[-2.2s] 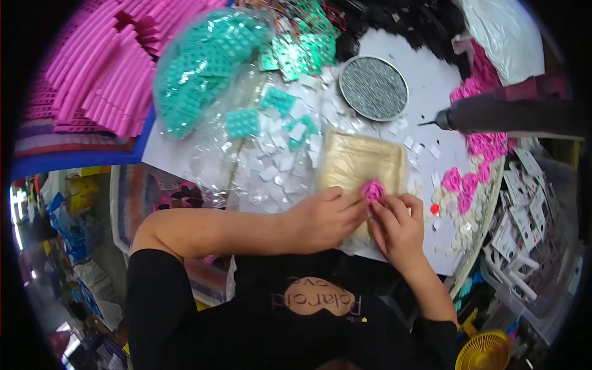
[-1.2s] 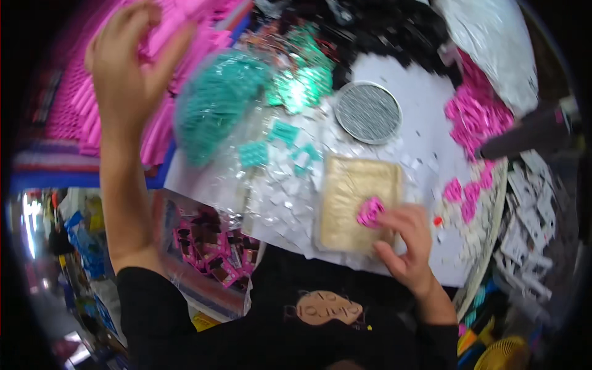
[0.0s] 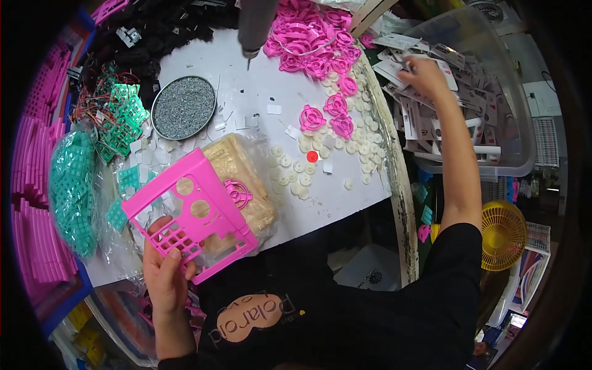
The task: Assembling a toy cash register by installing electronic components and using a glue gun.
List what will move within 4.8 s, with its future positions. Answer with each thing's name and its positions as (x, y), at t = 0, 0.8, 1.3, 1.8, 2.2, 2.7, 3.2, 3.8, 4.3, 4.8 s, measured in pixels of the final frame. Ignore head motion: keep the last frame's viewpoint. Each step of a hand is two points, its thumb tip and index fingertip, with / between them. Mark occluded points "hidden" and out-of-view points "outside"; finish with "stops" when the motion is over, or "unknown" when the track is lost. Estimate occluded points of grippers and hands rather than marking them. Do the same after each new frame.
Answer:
pink plastic housing panel: (191, 217) (192, 219) (198, 225) (191, 220) (193, 221) (179, 222) (176, 222) (176, 216) (173, 221) (172, 221)
white printed faceplate: hidden (456, 67) (193, 248) (191, 240) (192, 240) (178, 237) (174, 235) (167, 241) (165, 243) (172, 238)
left hand: (174, 246)/(166, 216) (153, 245)/(168, 217) (183, 252)/(164, 213) (168, 248)/(143, 213) (171, 248)/(144, 214) (155, 251)/(127, 227) (144, 245)/(126, 220) (142, 246)/(125, 219) (219, 279)/(126, 229) (136, 248)/(133, 225)
right hand: (401, 76)/(404, 62) (472, 68)/(474, 59) (202, 222)/(190, 151) (202, 229)/(195, 191) (205, 232)/(195, 196) (216, 262)/(193, 212) (234, 283)/(200, 222) (228, 275)/(195, 231) (224, 280)/(191, 240) (222, 255)/(205, 220)

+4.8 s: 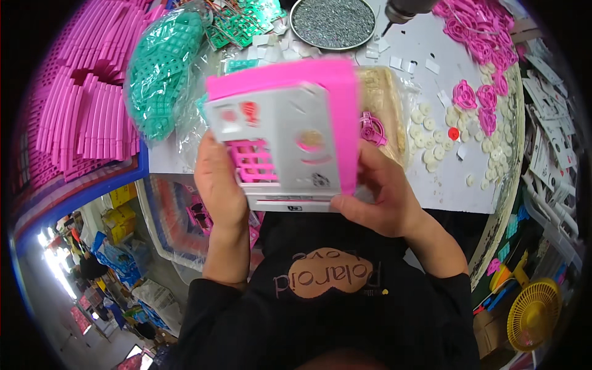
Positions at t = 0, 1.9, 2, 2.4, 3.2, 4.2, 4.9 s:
pink plastic housing panel: (289, 129) (333, 111) (332, 111) (377, 102) (393, 97) (399, 118) (427, 135)
white printed faceplate: (280, 148) (324, 132) (323, 130) (387, 111) (405, 102) (392, 142) (431, 151)
left hand: (226, 145)/(232, 119) (231, 106)/(280, 107) (232, 102)/(281, 104) (269, 118)/(330, 134) (375, 185)/(363, 188) (363, 162)/(339, 149) (355, 217)/(343, 188)
right hand: (335, 192)/(331, 144) (341, 144)/(361, 80) (341, 146)/(361, 81) (424, 116)/(391, 74) (429, 111)/(391, 89) (406, 158)/(413, 100) (448, 145)/(449, 116)

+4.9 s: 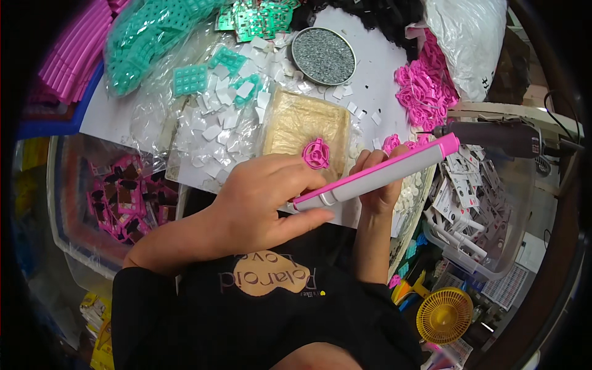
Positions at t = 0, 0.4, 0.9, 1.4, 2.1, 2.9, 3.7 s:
pink plastic housing panel: (377, 166) (375, 161) (308, 146) (311, 146) (301, 143) (307, 142) (307, 142)
white printed faceplate: (377, 178) (371, 170) (307, 144) (310, 144) (300, 141) (306, 140) (306, 140)
small white plastic disc: hidden hidden hidden hidden hidden (363, 146) (314, 168)
left hand: (322, 216)/(322, 190) (311, 194)/(313, 158) (280, 133)/(281, 101) (280, 135)/(280, 93) (294, 175)/(311, 158) (300, 174)/(317, 158) (310, 176)/(305, 170)
right hand: (385, 177)/(387, 157) (381, 174)/(386, 155) (346, 173)/(338, 159) (336, 168)/(339, 147) (346, 159)/(350, 136) (365, 151)/(367, 145) (324, 167)/(330, 166)

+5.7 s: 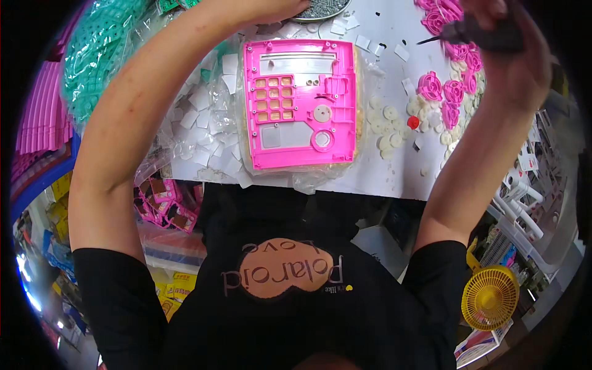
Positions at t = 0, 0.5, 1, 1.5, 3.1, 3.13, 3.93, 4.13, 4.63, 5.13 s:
dark electric screwdriver: hidden (510, 184) (500, 208) (510, 178) (447, 155) (445, 147) hidden hidden hidden hidden
teal rubber keypad: (143, 79) (143, 79) (143, 79) (143, 79) (143, 79) (143, 79) (255, 148) (300, 124) (277, 98) (282, 103)
left hand: (304, 3)/outside (317, 141)/(326, 136) (326, 158)/(326, 143) (310, 169)/(323, 120) (228, 116)/(234, 103) (215, 107)/(217, 95) (221, 143)/(221, 130) (243, 140)/(247, 106) (207, 120)/(203, 91) (192, 74)/(198, 44)

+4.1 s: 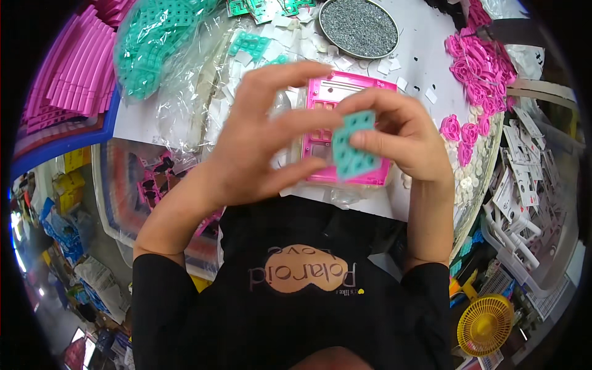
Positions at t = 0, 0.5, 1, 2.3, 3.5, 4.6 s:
teal rubber keypad: (355, 144) (330, 120) stops
brown circuit board with wires: hidden hidden hidden outside outside (167, 105)
left hand: (306, 148)/(326, 121) (272, 124)/(278, 98) (271, 80)/(286, 57) outside (108, 12)/(99, 11) (138, 132)/(127, 133)
right hand: (349, 140)/(334, 112) (332, 119)/(325, 91) (307, 192)/(326, 124) (320, 29)/(311, 30) (295, 37)/(296, 38) (267, 36)/(269, 59)

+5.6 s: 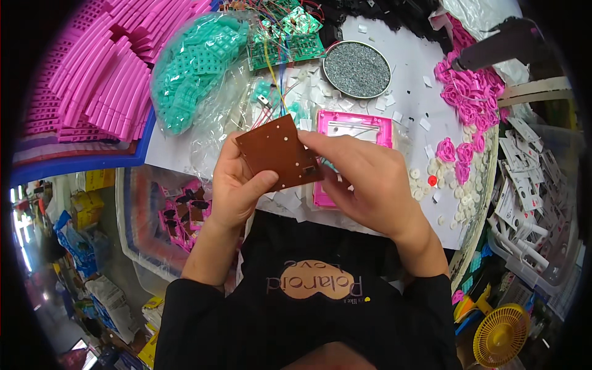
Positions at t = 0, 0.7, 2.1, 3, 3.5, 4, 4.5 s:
brown circuit board with wires: (278, 154) (294, 153) (338, 165) (353, 141) (266, 132) (265, 140) (241, 145)
left hand: (270, 173)/(263, 130) (274, 173)/(292, 171) (280, 148)/(288, 140) (258, 155)/(258, 134) (249, 148)/(275, 137) (248, 159)/(268, 148) (223, 166)/(259, 140)
right hand: (328, 170)/(311, 139) (321, 180)/(317, 157) (345, 164)/(335, 146) (363, 135)/(353, 119) (331, 168)/(324, 144) (348, 143)/(356, 137) (311, 192)/(297, 169)

